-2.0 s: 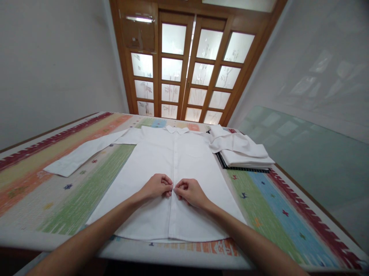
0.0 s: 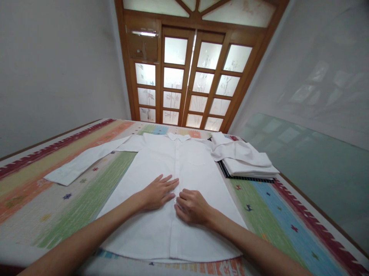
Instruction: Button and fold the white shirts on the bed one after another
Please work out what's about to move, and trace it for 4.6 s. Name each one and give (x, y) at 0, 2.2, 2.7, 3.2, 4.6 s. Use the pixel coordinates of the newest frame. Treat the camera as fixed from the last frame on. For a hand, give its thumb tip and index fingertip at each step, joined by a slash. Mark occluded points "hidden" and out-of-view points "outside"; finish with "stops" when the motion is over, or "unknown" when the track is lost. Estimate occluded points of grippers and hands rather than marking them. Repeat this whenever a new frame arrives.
right hand: (176, 206)/(179, 209) (171, 241)/(158, 239) (170, 237)/(157, 235) unknown

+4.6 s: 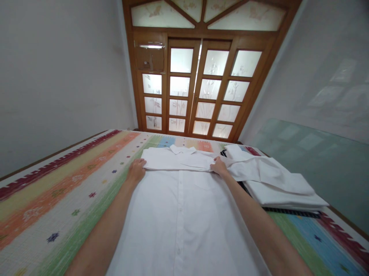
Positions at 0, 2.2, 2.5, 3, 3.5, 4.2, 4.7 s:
right hand: (214, 164)/(214, 159) (195, 166)/(197, 160) unknown

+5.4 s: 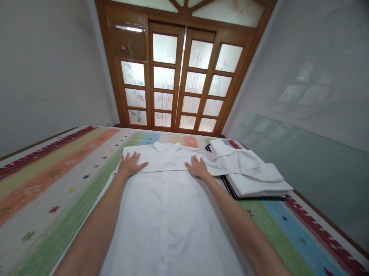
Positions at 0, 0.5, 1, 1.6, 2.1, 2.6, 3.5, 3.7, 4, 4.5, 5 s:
left hand: (147, 163)/(139, 154) (146, 161)/(140, 154) (143, 162)/(139, 158) (155, 167)/(149, 154) (141, 159)/(141, 161) (127, 160)/(123, 159) (128, 160)/(127, 160) (128, 159)/(127, 159) (128, 159)/(126, 159) (125, 160)/(123, 161) (123, 162)/(122, 162)
right hand: (187, 163)/(191, 158) (253, 155)/(252, 154) (240, 146)/(244, 152) (161, 155)/(156, 157) (195, 153)/(191, 153) (202, 148)/(202, 150) unknown

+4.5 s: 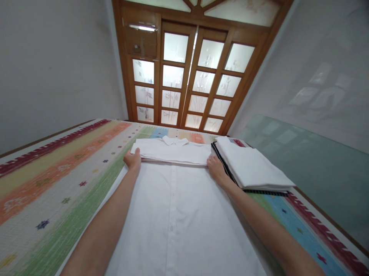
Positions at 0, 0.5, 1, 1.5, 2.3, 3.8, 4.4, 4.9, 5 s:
left hand: (138, 149)/(136, 150) (137, 151)/(135, 151) (133, 152)/(129, 150) (156, 157)/(156, 153) (155, 157)/(152, 153) (125, 178)/(121, 169) (119, 199)/(116, 186) (110, 204)/(113, 200) (111, 206)/(114, 200)
right hand: (212, 164)/(209, 164) (203, 158)/(202, 158) (200, 152)/(206, 149) (194, 154)/(198, 149) (196, 155)/(200, 151) (211, 194)/(211, 182) (231, 202)/(233, 198) (235, 204)/(238, 205) (239, 208)/(236, 199)

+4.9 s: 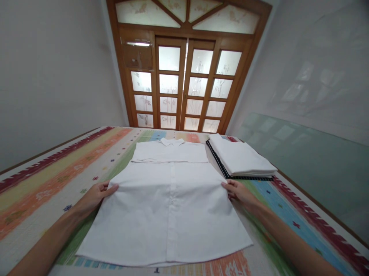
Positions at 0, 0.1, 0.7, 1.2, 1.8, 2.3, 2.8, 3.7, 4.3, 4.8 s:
white long-sleeved button-up shirt: (173, 184) (173, 184) (173, 192) (173, 183) (172, 187) (173, 189) (171, 177) stops
left hand: (121, 186)/(122, 187) (121, 188)/(122, 187) (108, 198)/(107, 197) (117, 176)/(113, 183) (126, 174)/(122, 176) (119, 185)/(112, 183) (123, 158)/(118, 159) (125, 173)/(121, 178) (125, 187)/(112, 194) (123, 188)/(111, 196)
right hand: (221, 185)/(226, 187) (223, 187)/(223, 182) (235, 190)/(233, 190) (227, 173)/(228, 178) (215, 171)/(214, 173) (219, 186)/(220, 181) (218, 158)/(218, 159) (214, 176)/(214, 170) (218, 187)/(218, 180) (221, 192)/(225, 188)

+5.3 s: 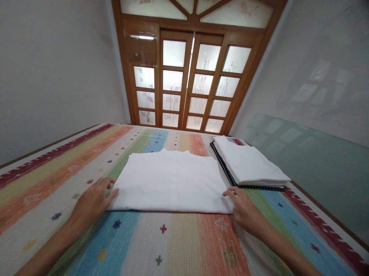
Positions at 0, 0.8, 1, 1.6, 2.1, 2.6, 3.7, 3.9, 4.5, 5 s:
white long-sleeved button-up shirt: (171, 181) (171, 182) (173, 183) (178, 191) (175, 190) (174, 189) (175, 187) (180, 186) (177, 194) (179, 195)
left hand: (120, 190)/(115, 186) (184, 218)/(189, 198) (182, 213)/(190, 200) (153, 195)/(160, 192) (145, 173)/(144, 163) (154, 176)/(152, 165) (143, 160)/(141, 159) (140, 161)/(132, 161) (149, 178)/(147, 174) (158, 217)/(171, 208)
right hand: (233, 208)/(223, 198) (168, 163)/(169, 156) (169, 159)/(170, 154) (186, 165)/(190, 157) (203, 173)/(209, 160) (196, 174)/(194, 164) (213, 159)/(211, 159) (226, 157)/(227, 155) (198, 180)/(196, 174) (196, 219)/(183, 207)

